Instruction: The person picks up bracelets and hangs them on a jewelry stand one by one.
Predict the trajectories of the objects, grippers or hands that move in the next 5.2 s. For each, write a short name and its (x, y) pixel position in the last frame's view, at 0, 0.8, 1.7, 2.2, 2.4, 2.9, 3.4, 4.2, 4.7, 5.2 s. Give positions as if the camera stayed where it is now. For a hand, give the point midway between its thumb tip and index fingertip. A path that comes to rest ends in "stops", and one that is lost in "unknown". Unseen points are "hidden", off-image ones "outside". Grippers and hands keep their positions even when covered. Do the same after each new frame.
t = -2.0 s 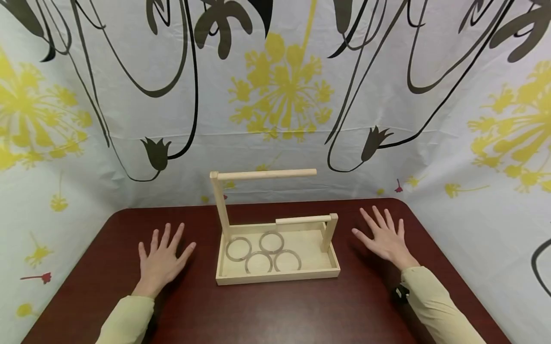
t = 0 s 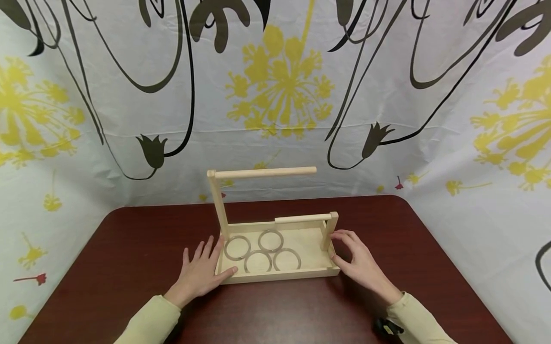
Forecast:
right hand: (336, 246) (326, 248) (284, 254) (266, 261) (261, 262) (254, 259) (258, 260) stops

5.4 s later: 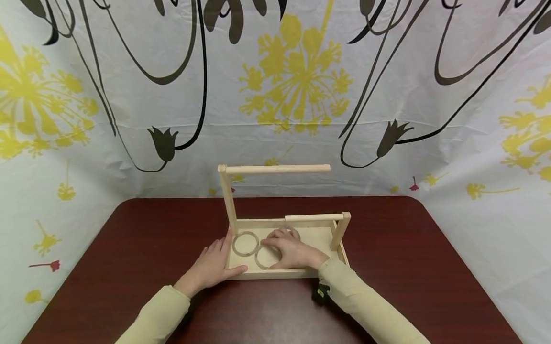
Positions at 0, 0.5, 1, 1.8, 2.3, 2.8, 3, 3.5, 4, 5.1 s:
translucent bangle bracelet: (269, 256) (269, 252) (269, 250) (264, 252) (260, 249) (262, 243) (267, 239) (280, 227) (303, 214) (334, 179)
right hand: (270, 257) (271, 252) (270, 247) (266, 250) (262, 248) (265, 243) (270, 239) (284, 225) (308, 214) (339, 179)

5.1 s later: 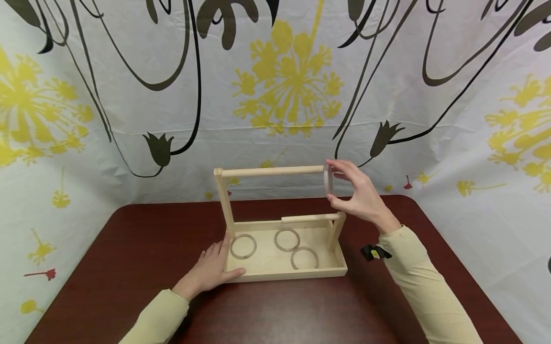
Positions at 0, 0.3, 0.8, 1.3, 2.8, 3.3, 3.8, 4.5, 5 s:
translucent bangle bracelet: (328, 180) (319, 176) (305, 178) (294, 178) (253, 180) (248, 181) stops
right hand: (333, 179) (324, 176) (309, 177) (298, 177) (258, 177) (252, 177) (260, 185) (265, 214) (255, 235)

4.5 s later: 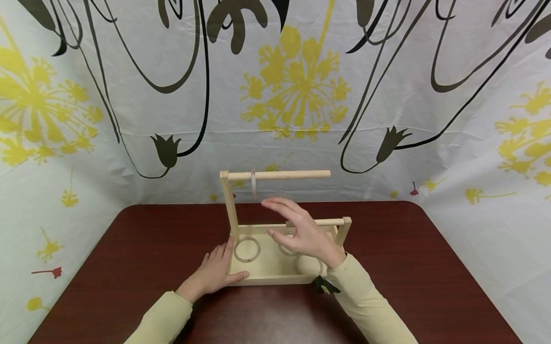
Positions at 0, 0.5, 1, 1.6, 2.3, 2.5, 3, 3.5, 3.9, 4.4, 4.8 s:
right hand: (270, 218) (261, 239) (254, 250) (252, 250) (249, 250) (249, 250) (249, 251) (250, 253) (248, 255) (248, 254) (248, 249)

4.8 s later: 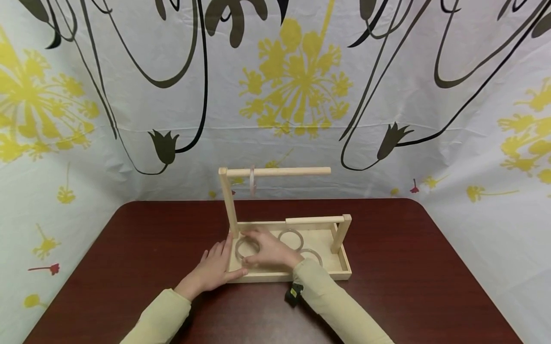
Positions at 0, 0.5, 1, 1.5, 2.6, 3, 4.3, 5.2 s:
translucent bangle bracelet: (248, 249) (250, 244) (250, 241) (247, 241) (267, 232) (279, 224) (324, 197) (332, 179)
right hand: (247, 246) (248, 242) (247, 239) (245, 240) (264, 229) (277, 222) (325, 193) (331, 174)

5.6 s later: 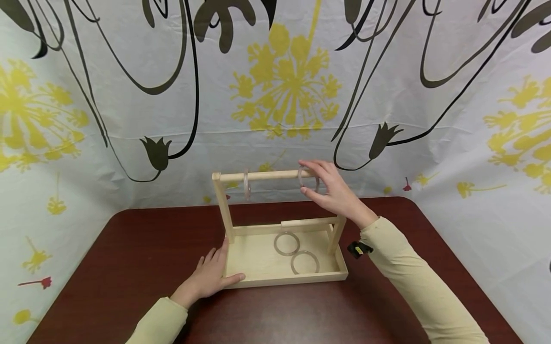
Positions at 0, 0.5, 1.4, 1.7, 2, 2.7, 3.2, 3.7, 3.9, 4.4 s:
translucent bangle bracelet: (309, 180) (305, 179) (292, 180) (286, 180) (274, 181) (262, 182) stops
right hand: (306, 176) (304, 177) (294, 178) (288, 179) (276, 180) (265, 180) (277, 178) (286, 188) (289, 193) (293, 211)

